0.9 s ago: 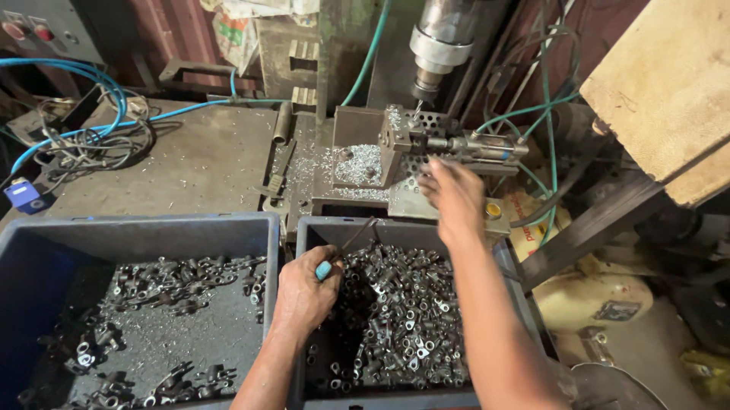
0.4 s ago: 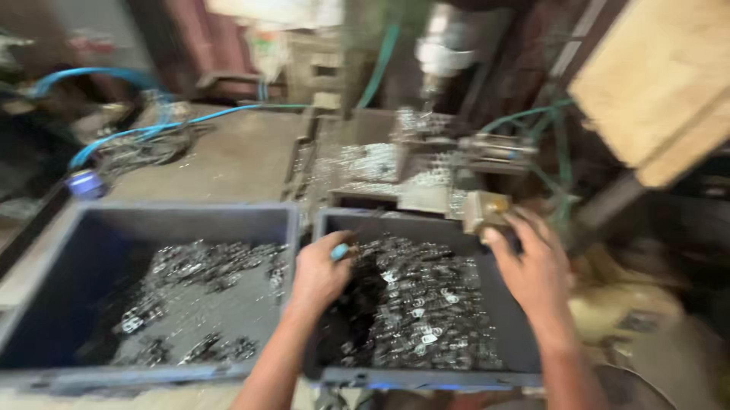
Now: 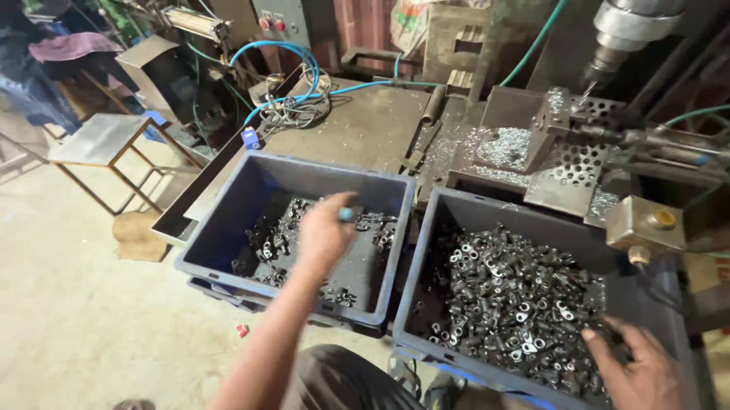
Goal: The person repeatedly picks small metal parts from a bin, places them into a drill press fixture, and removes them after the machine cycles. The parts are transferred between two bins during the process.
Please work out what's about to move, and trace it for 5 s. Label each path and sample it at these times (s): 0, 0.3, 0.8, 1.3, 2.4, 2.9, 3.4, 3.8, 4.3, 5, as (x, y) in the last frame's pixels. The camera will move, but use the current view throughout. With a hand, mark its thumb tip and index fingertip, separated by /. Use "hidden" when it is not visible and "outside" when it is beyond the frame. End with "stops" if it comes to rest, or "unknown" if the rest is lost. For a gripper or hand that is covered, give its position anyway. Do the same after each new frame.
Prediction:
screwdriver with blue handle: (347, 213) (277, 208) hidden hidden (282, 232) (253, 260) (288, 320) (287, 326) hidden hidden
blue plastic bin full of metal parts: (536, 298) (536, 298) (536, 298) (536, 298) (528, 308) (517, 304) (500, 299) (480, 301) (461, 312) (372, 292)
handful of small dark metal parts: (616, 345) (616, 354) (607, 348) (704, 363) hidden hidden hidden hidden hidden hidden
left hand: (352, 222)/(353, 197) (277, 234)/(279, 233) (280, 241)/(277, 241) (278, 236)/(277, 241) (391, 259)/(423, 277) (472, 345)/(524, 395) (344, 304)/(332, 296) (312, 318)/(308, 314) (297, 326)/(287, 312) (321, 164)/(337, 178)
right hand: (590, 338)/(607, 319) (588, 342)/(602, 325) (586, 341)/(599, 323) (666, 345)/(686, 337) (654, 324)/(637, 322) (650, 322)/(634, 318) (636, 324)/(623, 318) (623, 329)/(602, 322) (640, 331)/(617, 325) (610, 345)/(574, 327)

